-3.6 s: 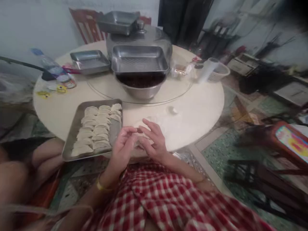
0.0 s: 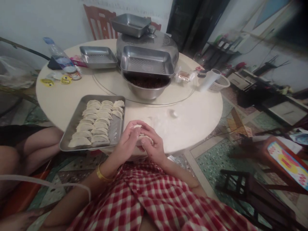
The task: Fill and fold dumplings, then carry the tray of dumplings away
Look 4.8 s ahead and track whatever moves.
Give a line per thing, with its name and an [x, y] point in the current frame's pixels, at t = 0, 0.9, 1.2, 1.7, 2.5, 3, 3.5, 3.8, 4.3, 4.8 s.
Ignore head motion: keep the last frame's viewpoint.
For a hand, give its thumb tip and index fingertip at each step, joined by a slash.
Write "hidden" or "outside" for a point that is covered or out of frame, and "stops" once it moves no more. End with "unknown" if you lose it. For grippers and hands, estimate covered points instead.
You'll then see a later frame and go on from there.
folded dumpling: [141, 135] [133, 132] [133, 134] [131, 133] [126, 132] [118, 128] [118, 122] stops
left hand: [139, 127]/[143, 125] [134, 131]/[132, 128] [130, 133]/[131, 132] [129, 135]/[128, 127] [120, 136]/[121, 135] [119, 131]/[122, 126] [116, 118]/[117, 121] [119, 120]/[120, 123] [113, 116]/[117, 117] [117, 121]/[116, 121]
right hand: [140, 141]/[136, 131] [138, 133]/[133, 125] [133, 139]/[132, 125] [136, 133]/[132, 126] [132, 131]/[128, 125] [121, 129]/[117, 123] [136, 125]/[133, 117] [141, 125]/[138, 118] [146, 126]/[144, 119] [150, 126]/[147, 120]

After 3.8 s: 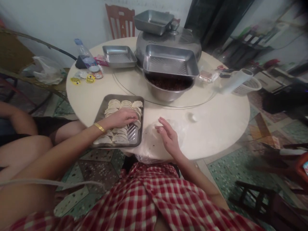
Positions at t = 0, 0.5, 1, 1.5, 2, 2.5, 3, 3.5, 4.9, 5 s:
left hand: [137, 120]/[138, 123] [132, 116]/[135, 117] [135, 120]/[134, 121] [135, 119]/[134, 121] [134, 118]/[133, 119] [135, 120]/[135, 121] [136, 121]/[137, 122] [136, 123]/[137, 124] [154, 160]/[160, 158] [153, 160]/[158, 158]
right hand: [160, 128]/[157, 120] [166, 130]/[163, 122] [170, 130]/[167, 123] [176, 131]/[173, 123] [176, 130]/[174, 124] [177, 131]/[174, 124] [178, 131]/[175, 124] [182, 132]/[180, 125] [161, 137]/[160, 135] [161, 136]/[160, 134]

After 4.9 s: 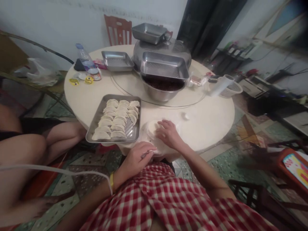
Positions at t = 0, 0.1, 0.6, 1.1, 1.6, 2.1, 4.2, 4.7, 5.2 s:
round dumpling wrapper: [154, 127] [154, 127] [154, 127] [154, 125] [157, 126] [156, 128] hidden hidden [143, 116]
left hand: [151, 153]/[156, 151] [150, 152]/[154, 151] [148, 147]/[152, 147] [157, 138]/[156, 132] [159, 137]/[158, 132] [145, 118]/[162, 117] unknown
right hand: [156, 134]/[155, 132] [157, 133]/[156, 131] [157, 133]/[156, 134] [158, 129]/[158, 130] [160, 118]/[161, 121] [159, 135]/[157, 135] [159, 91]/[156, 94] [146, 94]/[146, 94] [153, 88]/[151, 89]

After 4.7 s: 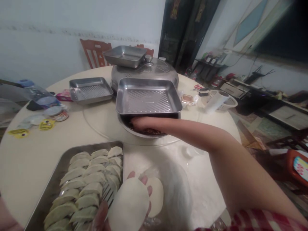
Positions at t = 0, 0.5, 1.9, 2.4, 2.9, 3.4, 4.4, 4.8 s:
round dumpling wrapper: hidden [126, 216] [134, 195] [134, 195] [134, 195] [138, 184] [136, 198] [140, 197]
metal spoon: hidden hidden [164, 115] [164, 115] [164, 115] [161, 147] [152, 204] [159, 184]
right hand: [134, 131]/[133, 129] [141, 126]/[138, 126] [177, 105]/[174, 108] [162, 120]/[161, 126] [177, 106]/[174, 108] [181, 126]/[177, 131] [188, 210]/[176, 212] [192, 188]/[183, 184]

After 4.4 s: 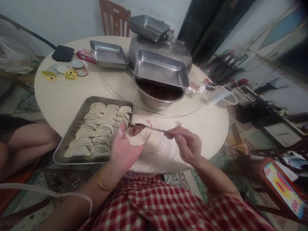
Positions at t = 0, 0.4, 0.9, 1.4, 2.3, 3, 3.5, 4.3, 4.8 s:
round dumpling wrapper: [139, 135] [142, 134] [145, 136] [141, 135] [140, 135] [141, 133] [144, 134] [140, 134] [137, 132]
metal spoon: [153, 129] [157, 129] [157, 126] [165, 124] [163, 131] [159, 137] [164, 135] [178, 91] hidden
left hand: [125, 123]/[141, 119] [135, 125]/[144, 119] [146, 133]/[150, 126] [133, 127]/[143, 121] [133, 127]/[140, 119] [133, 125]/[141, 120] [137, 126]/[144, 123] [136, 128]/[142, 121] [132, 129]/[136, 120]
right hand: [175, 136]/[168, 133] [179, 134]/[174, 132] [179, 131]/[174, 129] [189, 133]/[184, 129] [184, 143]/[179, 139] [181, 148]/[174, 145] [185, 134]/[179, 134] [188, 93]/[183, 93] [171, 92]/[170, 95]

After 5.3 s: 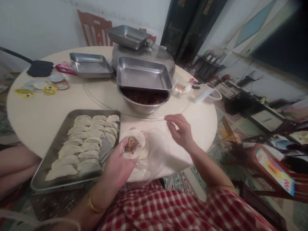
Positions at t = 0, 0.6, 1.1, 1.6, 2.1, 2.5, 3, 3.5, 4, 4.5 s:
round dumpling wrapper: [133, 144] [138, 153] [139, 155] [133, 154] [131, 150] [138, 151] [139, 151] [143, 154] [142, 159] [136, 151]
left hand: [129, 138]/[133, 127] [121, 142]/[137, 135] [123, 143]/[142, 137] [115, 145]/[136, 136] [111, 142]/[132, 131] [118, 144]/[138, 138] [120, 142]/[142, 134] [125, 142]/[144, 136] [127, 145]/[145, 141] [116, 148]/[136, 138]
right hand: [169, 123]/[163, 121] [180, 125]/[179, 119] [189, 124]/[183, 118] [161, 164]/[148, 148] [148, 192]/[137, 174] [135, 205]/[125, 183] [180, 123]/[181, 116] [180, 142]/[169, 130] [149, 161]/[137, 147] [129, 200]/[119, 173]

